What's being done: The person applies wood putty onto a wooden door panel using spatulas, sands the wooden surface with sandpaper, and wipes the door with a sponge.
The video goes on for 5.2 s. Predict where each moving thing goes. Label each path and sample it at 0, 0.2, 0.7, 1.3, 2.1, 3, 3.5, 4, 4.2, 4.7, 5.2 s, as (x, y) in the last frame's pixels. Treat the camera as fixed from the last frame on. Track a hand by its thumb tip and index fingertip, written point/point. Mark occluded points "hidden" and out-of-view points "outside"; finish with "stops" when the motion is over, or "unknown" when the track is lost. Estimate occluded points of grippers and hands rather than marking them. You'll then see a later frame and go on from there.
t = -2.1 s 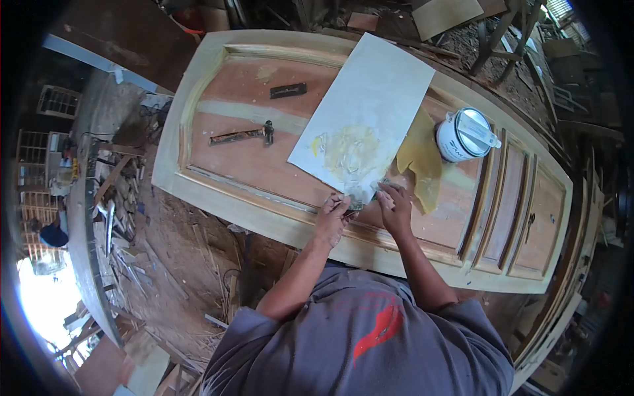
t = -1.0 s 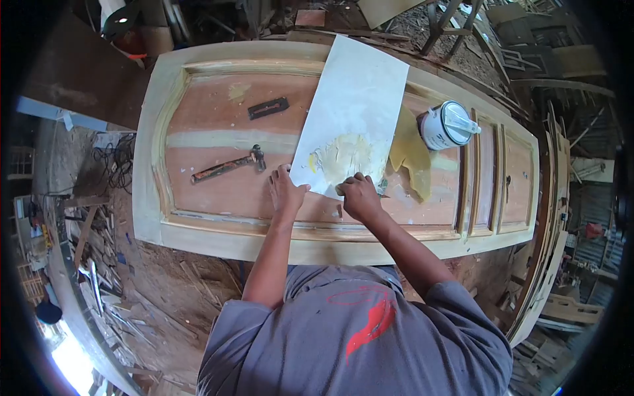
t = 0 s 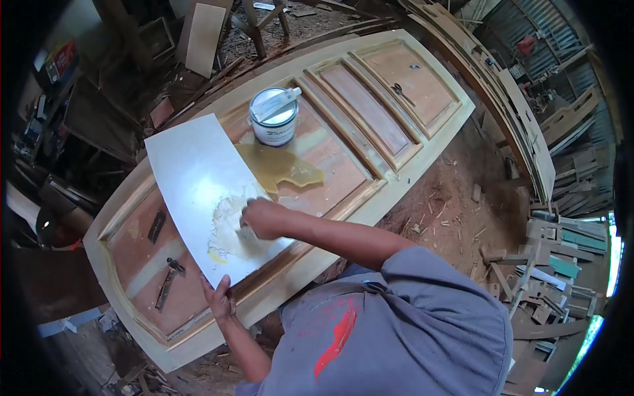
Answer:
white mixing board with putty: (213, 196) (218, 193) (321, 116) (358, 118) stops
gray metal putty spatula: (244, 220) (286, 248) (448, 122) (468, 127) (473, 103) (470, 97) (463, 87) (436, 110) (423, 124) (417, 132) (416, 135)
black-handled scissors: (402, 94) (402, 94) (402, 94) (402, 94) (408, 94) (433, 133) stops
left hand: (227, 278)/(208, 263) (256, 291)/(230, 277) (384, 207)/(354, 198) (390, 165)/(375, 162) (421, 90)/(417, 82) (472, 115)/(462, 103) (468, 100)/(460, 96) (441, 115)/(439, 117) (418, 142)/(415, 148) (371, 175)/(365, 177) (280, 194)/(277, 199)
right hand: (255, 227)/(251, 227) (300, 242)/(288, 242) (463, 123)/(452, 118) (475, 127)/(470, 124) (478, 100)/(473, 98) (475, 95)/(469, 94) (468, 87)/(464, 86) (444, 104)/(441, 106) (429, 118)/(428, 122) (419, 130)/(419, 125) (362, 174)/(353, 167)

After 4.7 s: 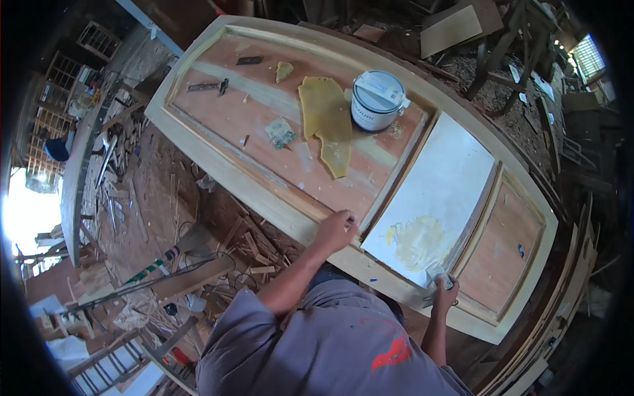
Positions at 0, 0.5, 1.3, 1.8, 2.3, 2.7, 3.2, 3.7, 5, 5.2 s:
dark slotted metal scraper blade: (250, 60) (250, 60) (275, 101) (389, 222) (468, 339) (487, 299) (491, 289) (488, 281) (480, 289) (484, 270)
left hand: (355, 224)/(351, 219) (298, 134)/(294, 134) (274, 88)/(275, 90) (393, 203)/(384, 198) (461, 351)/(460, 344) (476, 311)/(483, 298) (477, 305)/(482, 294) (478, 303)/(480, 295) stops
right hand: (441, 277)/(448, 276) (344, 207)/(347, 193) (292, 104)/(298, 97) (395, 260)/(407, 246) (479, 348)/(478, 345) (487, 306)/(495, 297) (492, 294)/(497, 284) (491, 291)/(494, 281) (482, 293)/(484, 284) (487, 277)/(490, 268)

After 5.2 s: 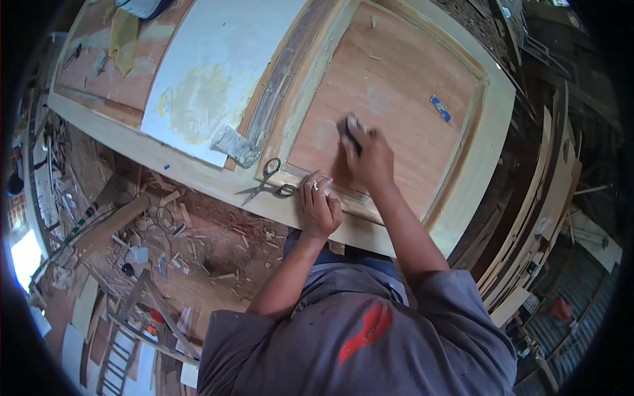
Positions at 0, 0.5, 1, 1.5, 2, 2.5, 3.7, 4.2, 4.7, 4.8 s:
dark slotted metal scraper blade: (349, 134) (365, 146) (369, 143) (373, 121) (389, 182) (418, 212) (310, 144) (350, 144) (399, 178) (379, 149)
right hand: (348, 142)/(353, 126) (365, 157)/(369, 141) (367, 144)/(371, 130) (372, 130)/(378, 117) (389, 192)/(393, 176) (422, 223)/(425, 209) (321, 167)/(319, 155) (353, 161)/(345, 143) (394, 194)/(394, 178) (380, 168)/(375, 151)

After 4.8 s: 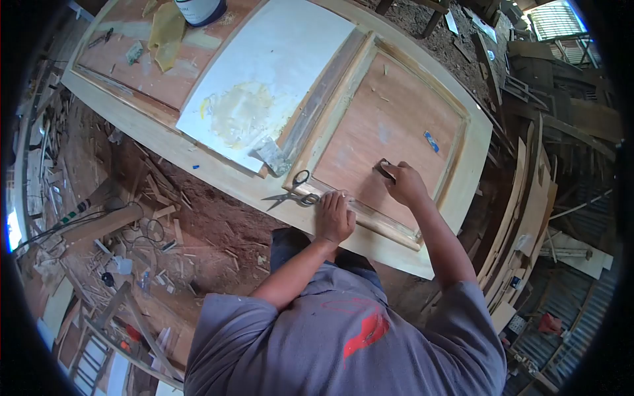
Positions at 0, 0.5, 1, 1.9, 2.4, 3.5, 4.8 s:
gray metal putty spatula: (272, 157) (272, 157) (272, 157) (272, 157) (272, 157) (269, 144) (257, 129)
green-handled putty spatula: (135, 52) (135, 52) (135, 52) (133, 44) (210, 127) (310, 178) (413, 215)
dark slotted metal scraper blade: (385, 170) (378, 228) stops
left hand: (349, 208)/(348, 198) (348, 223)/(349, 211) (233, 191)/(227, 186) (130, 48)/(126, 47) (203, 146)/(210, 136) (267, 156)/(261, 147) (242, 139)/(249, 115)
right hand: (389, 183)/(385, 169) (380, 240)/(387, 225) (323, 193)/(328, 179) (245, 131)/(256, 127) (203, 140)/(208, 135) (320, 185)/(321, 179) (418, 225)/(422, 212)

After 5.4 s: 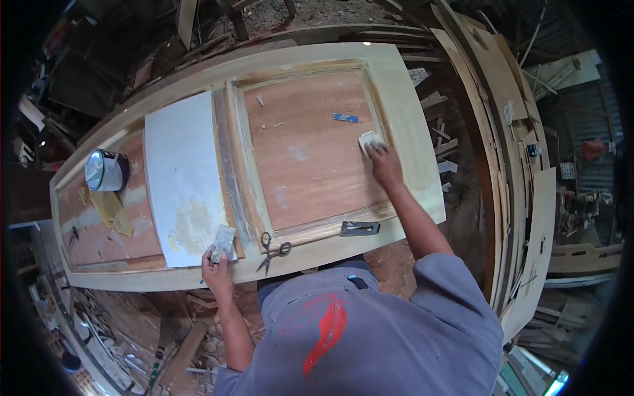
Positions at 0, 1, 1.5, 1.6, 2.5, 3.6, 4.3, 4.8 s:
gray metal putty spatula: (222, 244) (227, 233) (219, 238) (221, 243) (218, 240) (215, 233) (212, 233) (210, 239)
green-handled putty spatula: (372, 145) (380, 179) (358, 140) (353, 136) (347, 160) (325, 219) (323, 192) (366, 137)
left hand: (223, 255)/(213, 247) (226, 244)/(217, 236) (220, 250)/(211, 243) (220, 255)/(211, 248) (219, 252)/(210, 244) (214, 246)/(206, 238) (211, 246)/(203, 238) (209, 251)/(201, 243)
right hand: (378, 159)/(367, 146) (392, 188)/(378, 183) (369, 143)/(356, 139) (364, 138)/(352, 136) (363, 167)/(350, 162) (335, 227)/(326, 221) (331, 201)/(326, 195) (364, 140)/(364, 134)

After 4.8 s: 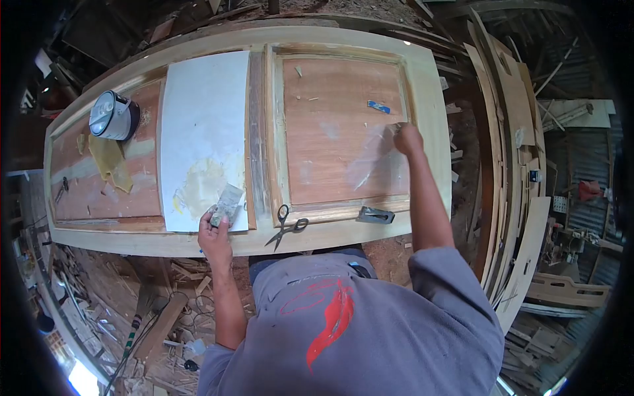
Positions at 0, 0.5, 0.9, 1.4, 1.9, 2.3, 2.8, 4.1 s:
gray metal putty spatula: (226, 204) (229, 196) (225, 202) (213, 198) (213, 187) (217, 197) (201, 194) (163, 224)
green-handled putty spatula: (398, 129) (336, 187) (346, 166) (387, 130) (308, 202) (356, 135) (353, 165) (194, 168)
left hand: (224, 217)/(215, 207) (228, 211)/(217, 201) (223, 215)/(212, 205) (210, 211)/(201, 200) (210, 201)/(201, 190) (214, 210)/(205, 200) (200, 208)/(191, 198) (162, 233)/(164, 231)
right hand: (397, 131)/(397, 126) (344, 194)/(337, 184) (339, 182)/(339, 164) (387, 130)/(390, 133) (319, 206)/(314, 196) (360, 137)/(360, 136) (355, 170)/(351, 158) (201, 171)/(196, 169)

